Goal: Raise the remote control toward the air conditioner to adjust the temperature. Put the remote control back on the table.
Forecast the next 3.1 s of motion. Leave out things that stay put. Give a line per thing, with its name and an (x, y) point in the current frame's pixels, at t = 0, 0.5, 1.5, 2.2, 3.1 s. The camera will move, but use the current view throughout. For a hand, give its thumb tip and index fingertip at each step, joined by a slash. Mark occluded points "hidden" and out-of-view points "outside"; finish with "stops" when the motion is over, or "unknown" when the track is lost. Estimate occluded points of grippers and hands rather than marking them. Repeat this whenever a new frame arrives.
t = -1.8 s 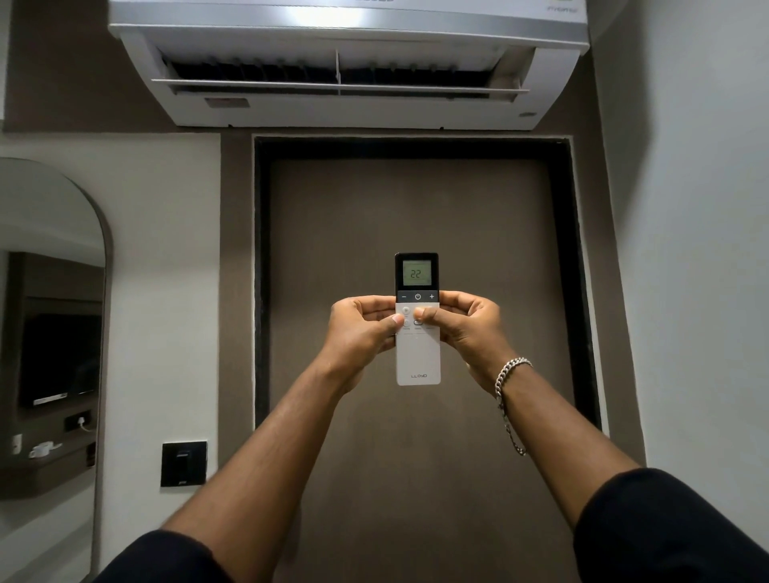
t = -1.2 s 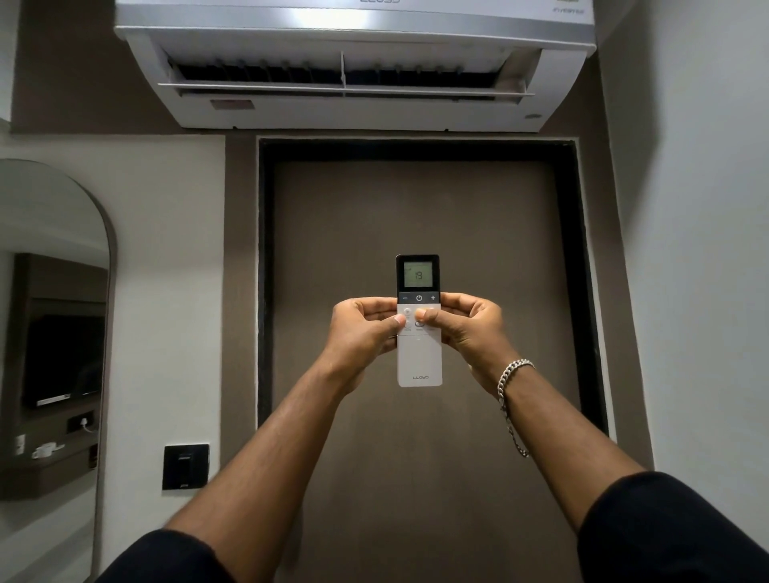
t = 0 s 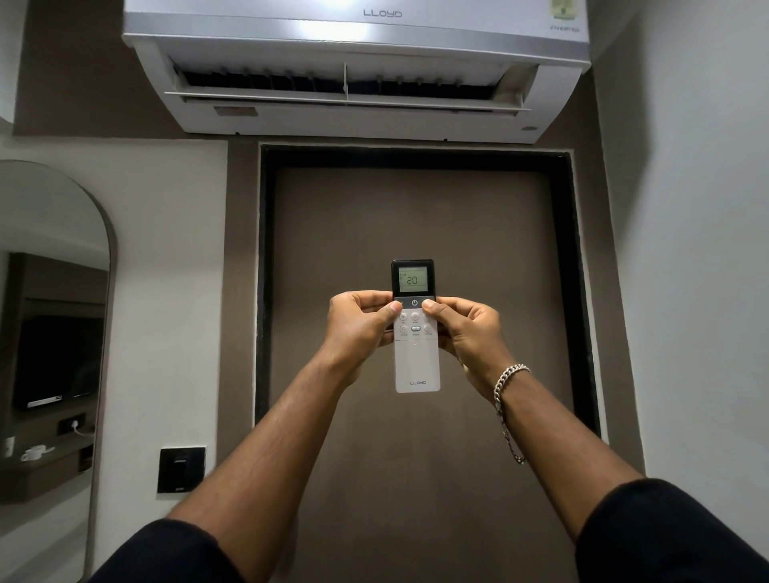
white and black air conditioner remote: (416, 326) (415, 327) (417, 328) (485, 463) outside
left hand: (398, 305)/(392, 299) (397, 304)/(396, 300) (399, 306)/(394, 302) (470, 440)/(470, 435) outside
right hand: (426, 304)/(424, 304) (425, 306)/(423, 304) (425, 309)/(423, 309) (495, 448)/(491, 456) outside

